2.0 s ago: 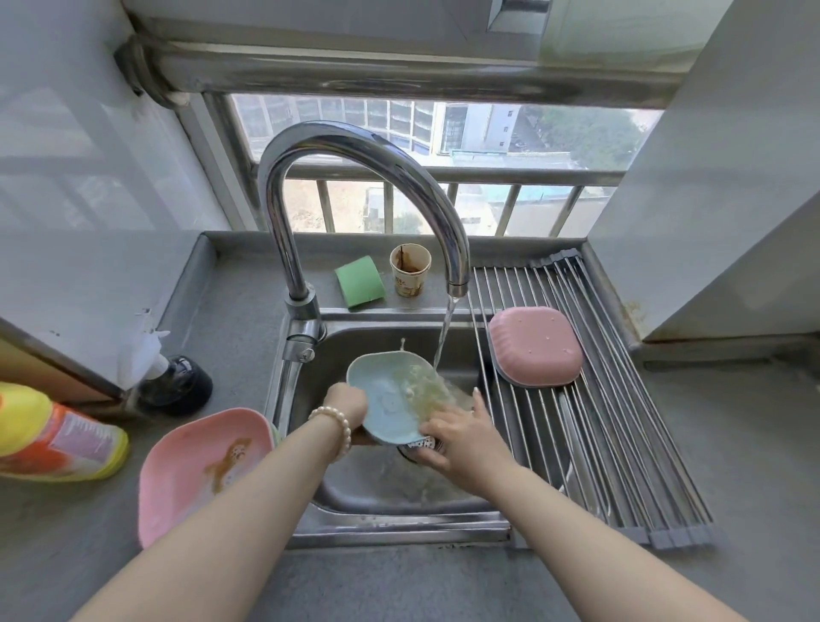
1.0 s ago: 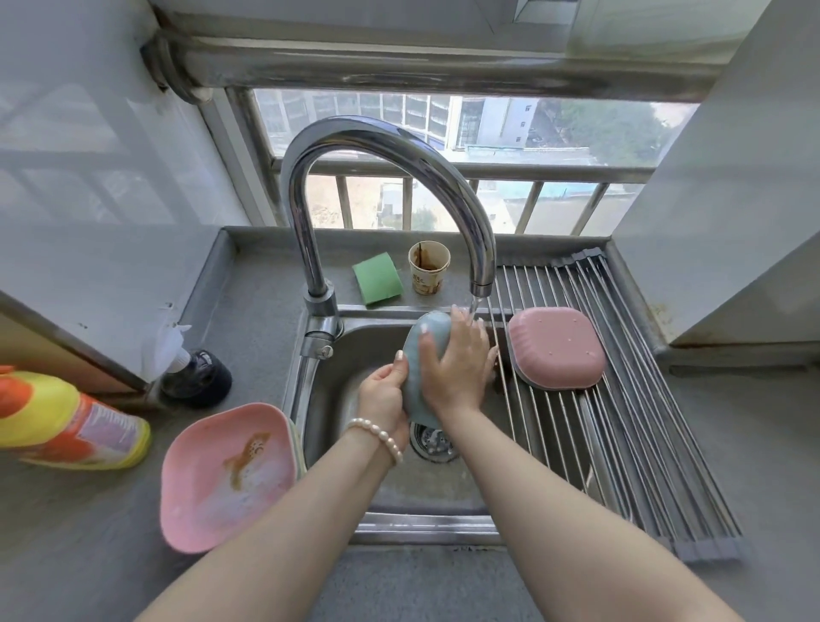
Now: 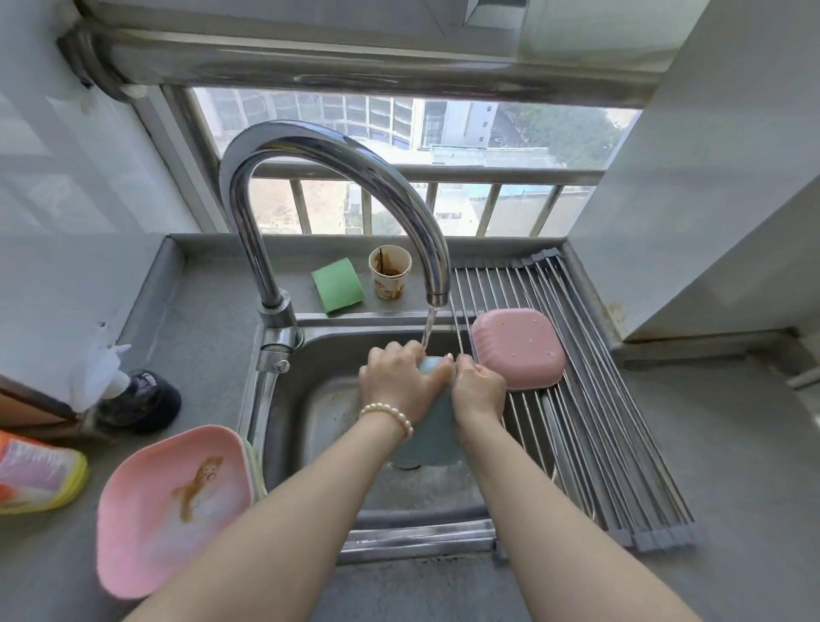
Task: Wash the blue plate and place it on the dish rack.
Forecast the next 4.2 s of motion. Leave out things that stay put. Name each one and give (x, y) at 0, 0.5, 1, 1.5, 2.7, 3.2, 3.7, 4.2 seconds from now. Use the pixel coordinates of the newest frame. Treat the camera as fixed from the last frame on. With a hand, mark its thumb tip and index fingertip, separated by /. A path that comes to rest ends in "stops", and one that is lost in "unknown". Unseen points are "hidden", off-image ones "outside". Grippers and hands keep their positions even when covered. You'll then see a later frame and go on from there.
blue square plate: (429, 410) (423, 396) (416, 397) (390, 369) (425, 376) (406, 377) (401, 363) (425, 392)
left hand: (450, 352)/(421, 366) (427, 352)/(391, 348) (373, 337)/(381, 369) (341, 360)/(355, 368) (417, 350)/(385, 316) (354, 339)/(386, 369) (349, 332)/(378, 354) (394, 327)/(390, 365)
right hand: (460, 360)/(445, 380) (455, 349)/(452, 359) (411, 336)/(429, 344) (389, 365)/(411, 325) (471, 360)/(444, 368) (448, 336)/(455, 346) (358, 352)/(357, 319) (443, 316)/(434, 320)

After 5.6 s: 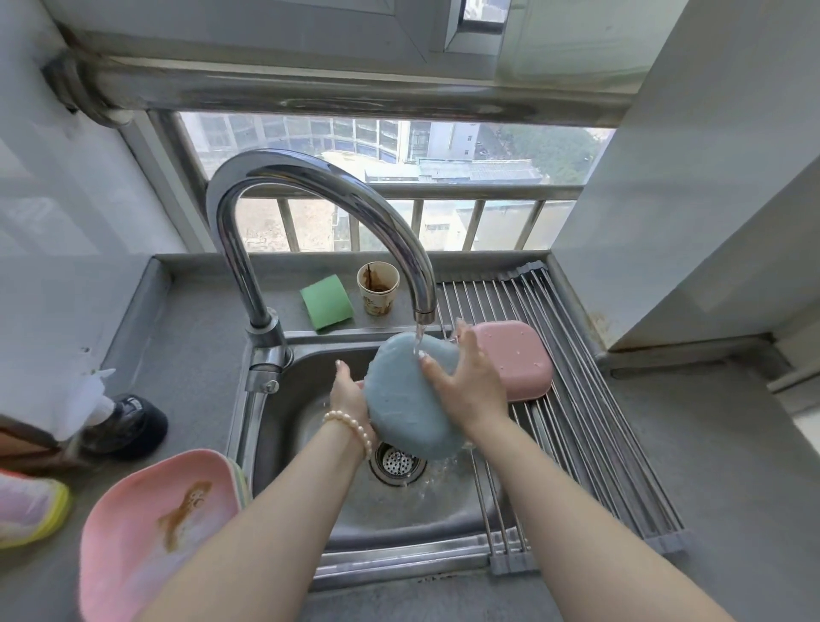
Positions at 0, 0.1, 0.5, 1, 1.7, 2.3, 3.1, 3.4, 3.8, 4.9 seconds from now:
blue square plate: (415, 395) (422, 401) (408, 406) (413, 385) (389, 382) (390, 375) (385, 386) (392, 412) (421, 405) (413, 394)
left hand: (338, 357)/(389, 373) (339, 352)/(390, 380) (393, 393)/(409, 415) (360, 350)/(390, 360) (335, 333)/(353, 349) (334, 329)/(355, 351) (344, 367)/(335, 347) (354, 387)/(365, 377) (356, 399)/(396, 401) (360, 369)/(378, 379)
right hand: (417, 356)/(447, 331) (428, 356)/(448, 355) (415, 429)/(416, 404) (399, 421)/(433, 370) (356, 455)/(336, 396) (416, 413)/(418, 428) (382, 428)/(387, 447) (386, 413)/(412, 377) (362, 439)/(356, 393) (456, 386)/(448, 345)

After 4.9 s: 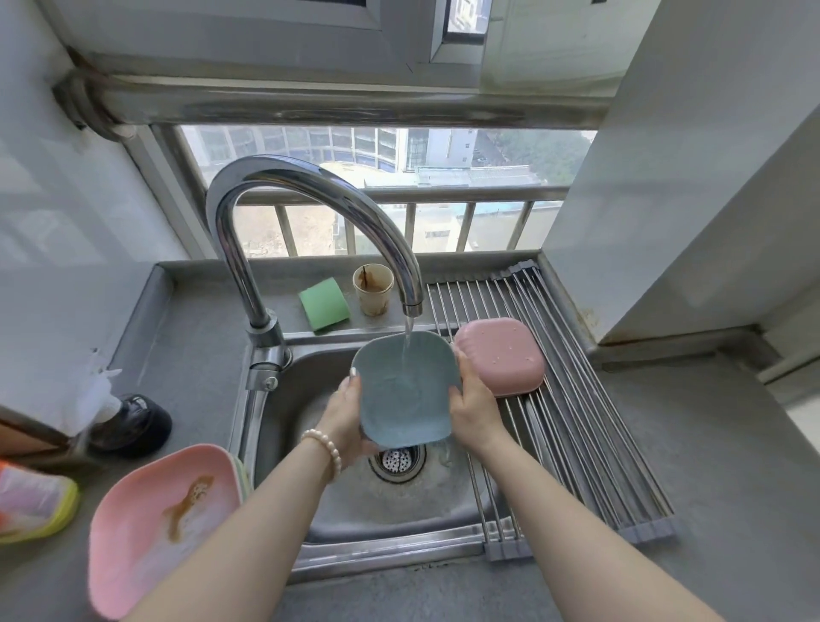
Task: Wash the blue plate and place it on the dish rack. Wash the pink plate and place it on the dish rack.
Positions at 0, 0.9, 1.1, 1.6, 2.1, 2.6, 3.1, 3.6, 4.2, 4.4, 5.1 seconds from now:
blue square plate: (407, 389) (394, 409) (411, 433) (504, 377) (501, 351) stops
pink square plate: (168, 527) (168, 527) (168, 527) (168, 527) (168, 527) (168, 527) (168, 527) (170, 529) (239, 491) (258, 476) (300, 456)
left hand: (356, 366)/(374, 376) (358, 384)/(400, 456) (355, 395)/(411, 493) (485, 391)/(486, 397) (494, 366)/(470, 344) (456, 399)/(449, 397) (304, 438)/(314, 427) (174, 469)/(188, 441) (210, 439)/(226, 438) (218, 433)/(238, 426) (235, 416)/(261, 412)
right hand: (448, 379)/(440, 341) (405, 413)/(424, 357) (436, 449)/(444, 398) (531, 385)/(539, 371) (530, 344)/(538, 341) (534, 351)/(544, 350) (319, 448)/(320, 450) (240, 501)/(248, 517) (280, 411)/(300, 411) (225, 575)/(271, 519) (238, 554)/(244, 484)

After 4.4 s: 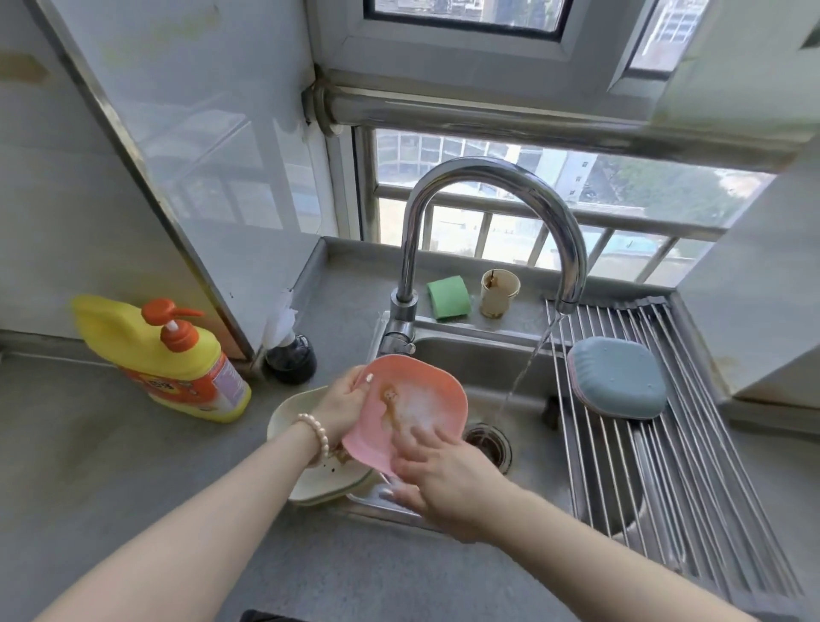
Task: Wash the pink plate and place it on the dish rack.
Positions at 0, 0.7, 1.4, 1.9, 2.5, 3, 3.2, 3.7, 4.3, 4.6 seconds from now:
pink square plate: (405, 414) (441, 408) (454, 405) (426, 387) (423, 396) (414, 396) (420, 394) (420, 379) (418, 392) (427, 397)
left hand: (369, 375)/(383, 375) (390, 364)/(400, 369) (404, 370)/(424, 377) (384, 343)/(396, 345) (398, 350)/(406, 352) (390, 402)/(385, 364) (386, 396)/(394, 355) (401, 382)/(414, 373) (377, 386)/(389, 364) (418, 392)/(419, 380)
right hand: (381, 477)/(398, 457) (386, 468)/(386, 420) (396, 414)/(403, 372) (445, 481)/(446, 450) (466, 432)/(467, 417) (445, 454)/(451, 447) (442, 453)/(439, 451) (466, 441)/(454, 450) (445, 444)/(458, 430) (464, 461)/(458, 439)

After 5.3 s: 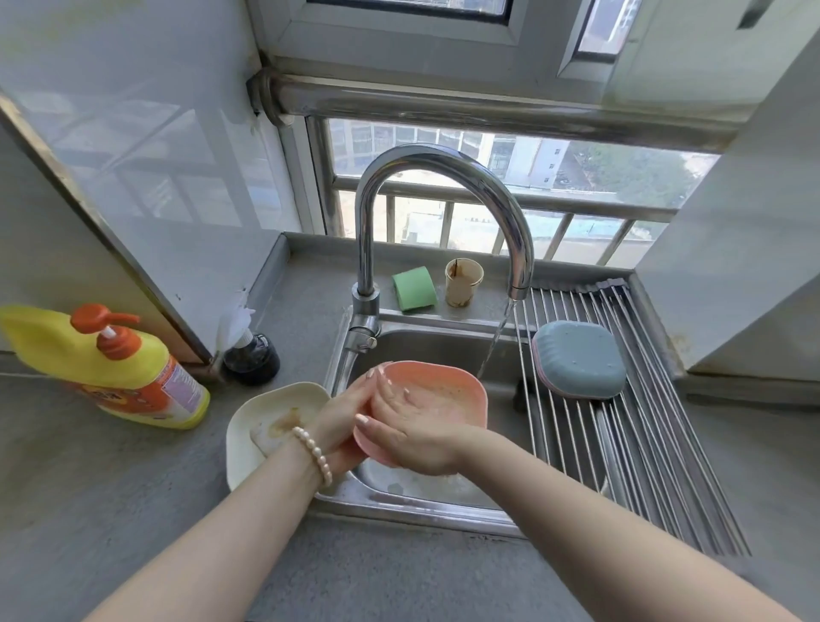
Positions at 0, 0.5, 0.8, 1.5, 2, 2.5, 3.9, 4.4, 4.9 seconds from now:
pink square plate: (423, 413) (412, 410) (411, 412) (398, 373) (401, 393) (385, 374) (395, 386) (444, 413) (476, 377)
left hand: (379, 371)/(405, 380) (368, 421)/(390, 390) (393, 429)/(407, 433) (338, 354)/(385, 354) (343, 338)/(370, 378) (328, 361)/(353, 369) (341, 382)/(364, 387) (395, 352)/(407, 378) (473, 340)/(448, 358)
right hand: (352, 421)/(369, 378) (434, 405)/(437, 411) (421, 348)/(450, 390) (362, 405)/(356, 362) (391, 313)/(396, 341) (377, 345)/(393, 313) (371, 384)/(372, 376) (458, 354)/(465, 373) (499, 313)/(507, 325)

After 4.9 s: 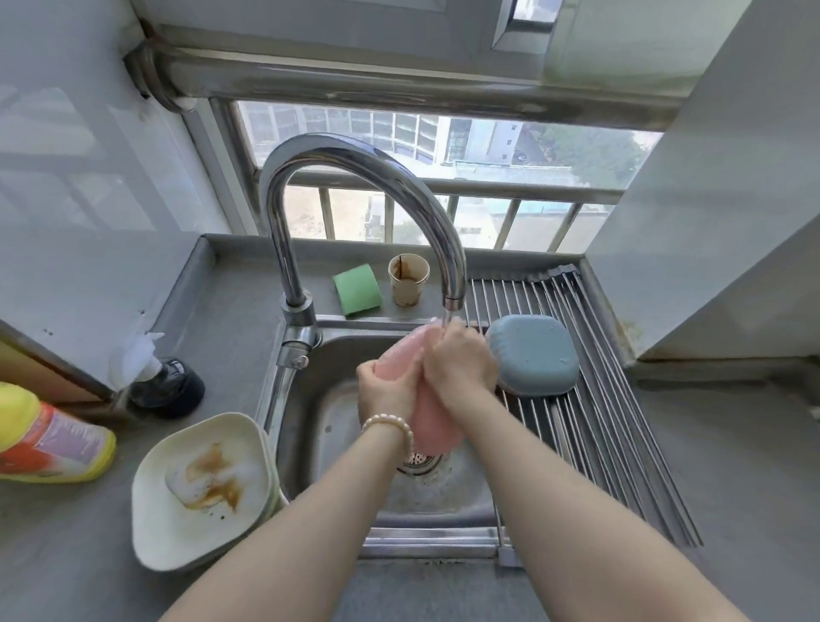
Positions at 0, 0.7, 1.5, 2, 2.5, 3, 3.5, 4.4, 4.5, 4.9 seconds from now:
pink square plate: (423, 389) (416, 391) (421, 409) (437, 399) (431, 398) (423, 381) (414, 374) (409, 392) (410, 388) (444, 380)
left hand: (417, 349)/(393, 369) (354, 370)/(375, 381) (458, 354)/(449, 367) (449, 360)/(406, 336) (461, 355)/(433, 332) (368, 331)/(382, 358) (357, 359)/(366, 367) (383, 351)/(417, 387) (375, 352)/(413, 384) (385, 359)/(429, 362)
right hand: (443, 319)/(455, 328) (383, 396)/(382, 362) unknown

